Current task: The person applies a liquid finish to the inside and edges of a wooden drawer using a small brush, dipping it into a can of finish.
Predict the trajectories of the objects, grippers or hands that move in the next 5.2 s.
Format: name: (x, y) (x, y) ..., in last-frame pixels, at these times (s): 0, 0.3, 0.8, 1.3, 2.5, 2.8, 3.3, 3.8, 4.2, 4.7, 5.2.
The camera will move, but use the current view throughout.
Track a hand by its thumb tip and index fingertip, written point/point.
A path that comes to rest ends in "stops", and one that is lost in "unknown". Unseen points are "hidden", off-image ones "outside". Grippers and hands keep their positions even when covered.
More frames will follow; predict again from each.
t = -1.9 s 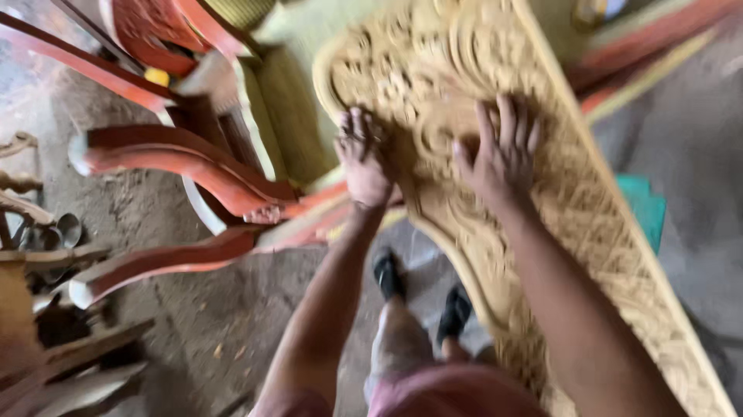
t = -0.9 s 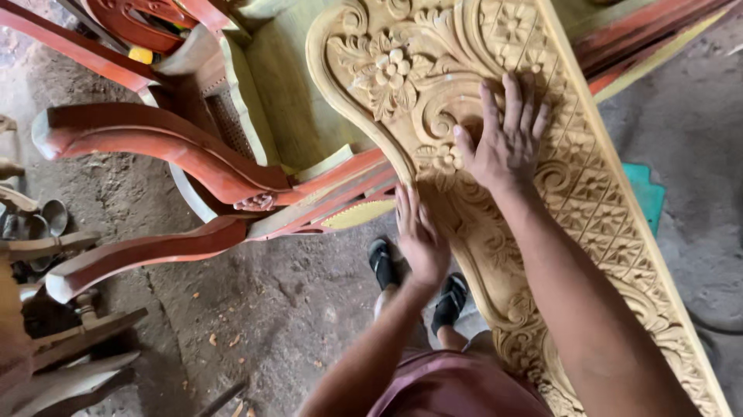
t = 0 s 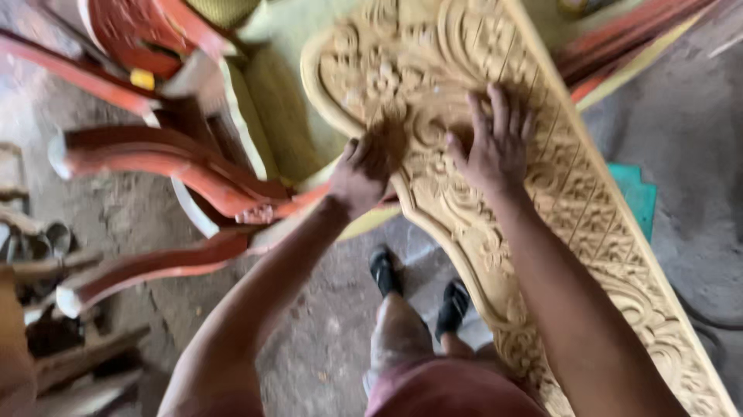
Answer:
small piece of sandpaper: hidden hidden hidden hidden hidden hidden hidden hidden hidden (418, 218) (370, 256)
left hand: (403, 208)/(405, 170) (392, 186)/(391, 158) (385, 172)/(384, 162) (335, 126)/(327, 101) (356, 110)/(339, 76) (339, 80)/(333, 56) (385, 23)/outside outside (380, 140)/(373, 106) (392, 200)/(419, 204) (383, 243)/(389, 239)
right hand: (450, 140)/(476, 97) (450, 140)/(477, 97) (448, 142)/(475, 99) (449, 141)/(473, 98) (447, 139)/(469, 97) (449, 137)/(472, 96) (446, 142)/(469, 102) (444, 143)/(468, 98) (439, 134)/(463, 91) (450, 227)/(454, 204) (396, 274)/(398, 263)

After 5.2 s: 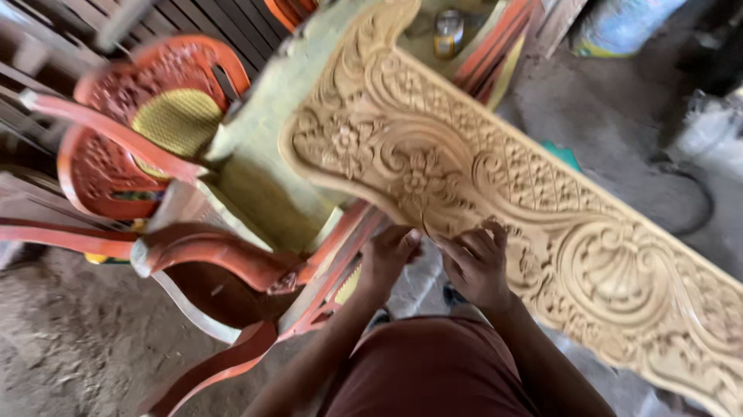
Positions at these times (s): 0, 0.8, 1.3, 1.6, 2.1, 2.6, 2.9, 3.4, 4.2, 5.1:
small piece of sandpaper: (414, 246) (483, 280) (528, 303) (524, 286) (559, 293) (475, 98) stops
left hand: (416, 238)/(417, 236) (461, 275)/(465, 273) (552, 303)/(540, 305) (536, 286)/(533, 288) (488, 231)/(494, 196) (537, 297)/(542, 281) outside/(670, 396) (703, 408)/(729, 407) outside outside
right hand: (442, 253)/(439, 241) (458, 297)/(472, 270) (544, 316)/(590, 295) (537, 298)/(572, 282) (537, 287)/(557, 280) (517, 283)/(548, 272) (633, 415)/(620, 392) outside outside outside

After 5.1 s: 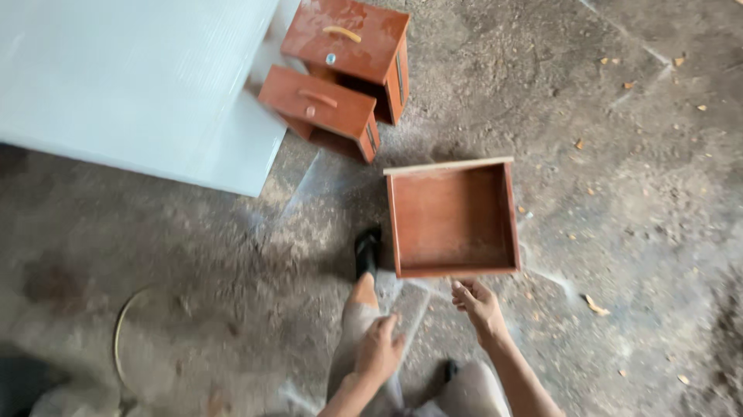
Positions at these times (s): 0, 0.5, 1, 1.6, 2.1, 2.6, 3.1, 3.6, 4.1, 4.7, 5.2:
wide reddish-brown wooden drawer: (453, 220) (520, 237) (520, 258) (428, 281) (382, 277) (278, 405) outside outside outside outside outside
left hand: (403, 336)/(396, 315) (448, 298)/(437, 273) (422, 266)/(410, 250) (361, 293)/(372, 295) outside outside outside outside outside outside outside
right hand: (457, 281)/(453, 282) (491, 172)/(486, 189) (495, 250)/(508, 247) (387, 364)/(386, 353) (396, 270)/(386, 245) outside outside outside outside outside outside

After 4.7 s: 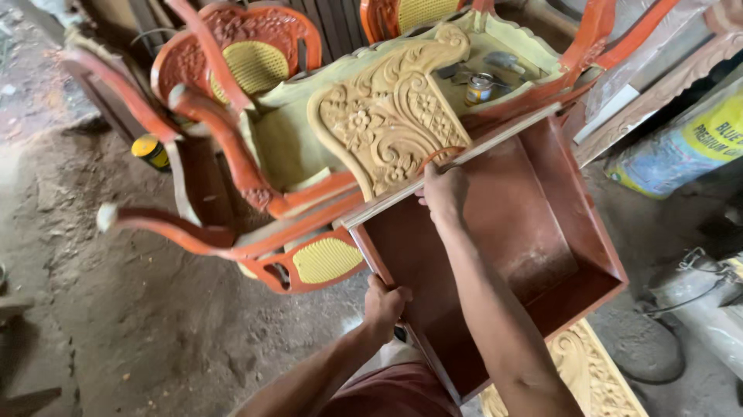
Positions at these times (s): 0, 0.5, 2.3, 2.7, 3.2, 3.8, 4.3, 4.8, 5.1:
wide reddish-brown wooden drawer: (488, 249) (485, 231) (487, 202) stops
small tin can with yellow label: (478, 89) (478, 89) (534, 79) (380, 241) (406, 232) (432, 244) (420, 248) (389, 232) (359, 216)
round metal can lid: (482, 80) (482, 80) hidden hidden (407, 216) (445, 226) (434, 217) (384, 163) (334, 148)
small knife with dark handle: (488, 80) (488, 80) hidden (402, 216) (433, 225) (464, 226) (452, 238) (417, 215) (384, 193)
left hand: (407, 292)/(389, 281) (372, 249)/(352, 234) (354, 173)/(345, 136) (378, 253)/(392, 195) (407, 242)/(417, 192) (441, 249)/(469, 212) (426, 250)/(450, 229) (380, 182)/(393, 170) (321, 144)/(333, 146)
right hand: (427, 161)/(423, 175) (423, 149)/(424, 165) (541, 99)/(551, 102) (398, 224)/(410, 230) (432, 235)/(426, 232) (450, 239)/(444, 240) (443, 247)/(437, 247) (412, 220)/(405, 216) (377, 199)/(373, 196)

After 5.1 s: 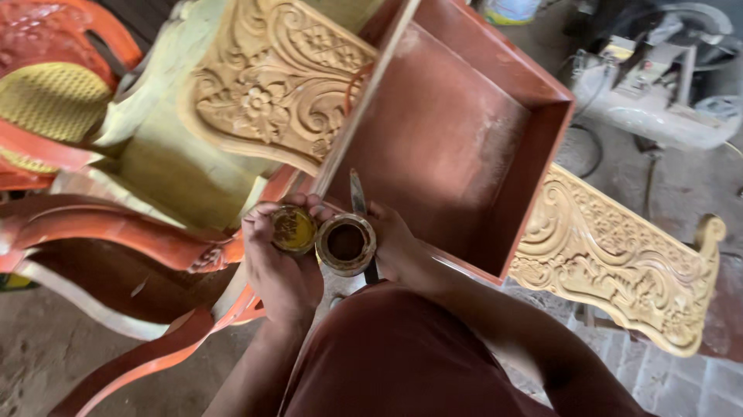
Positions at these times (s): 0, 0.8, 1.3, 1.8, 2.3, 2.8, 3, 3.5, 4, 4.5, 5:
small tin can with yellow label: (346, 244) (298, 273) (282, 241) (297, 233) (306, 231) (303, 220) (306, 222) (295, 242) (276, 249) (276, 245) (272, 244)
small knife with dark handle: (360, 208) (335, 210) (329, 227) (281, 228) (327, 209) (348, 213) (353, 216) (371, 187) (352, 184) stops
left hand: (259, 221)/(274, 212) (325, 277)/(273, 252) (315, 248)/(243, 231) (324, 249)/(249, 216) (329, 248)/(267, 212) (327, 237)/(269, 206) (325, 239)/(271, 206) (320, 255)/(267, 226) (303, 258)/(248, 237) stops
right hand: (352, 214)/(342, 213) (348, 215)/(346, 206) (367, 219)/(350, 205) (310, 239)/(286, 210) (345, 199)/(340, 192) (375, 202)/(369, 200) (378, 206)/(373, 198) (382, 192)/(377, 183) (373, 197)/(357, 179) (376, 194)/(367, 181) (379, 196)/(365, 181)

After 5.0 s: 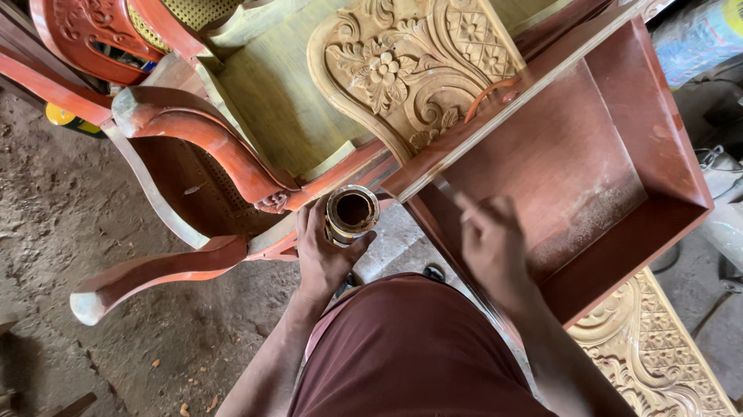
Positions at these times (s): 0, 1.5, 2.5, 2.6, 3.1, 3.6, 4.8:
small knife with dark handle: (449, 192) (430, 210) (430, 210) (433, 200) (444, 202) (468, 205) (443, 202)
right hand: (467, 216)/(463, 196) (449, 230)/(442, 207) (447, 232)/(438, 211) (448, 231)/(439, 210) (456, 228)/(449, 205) (479, 213)/(476, 196) (454, 204)/(453, 187)

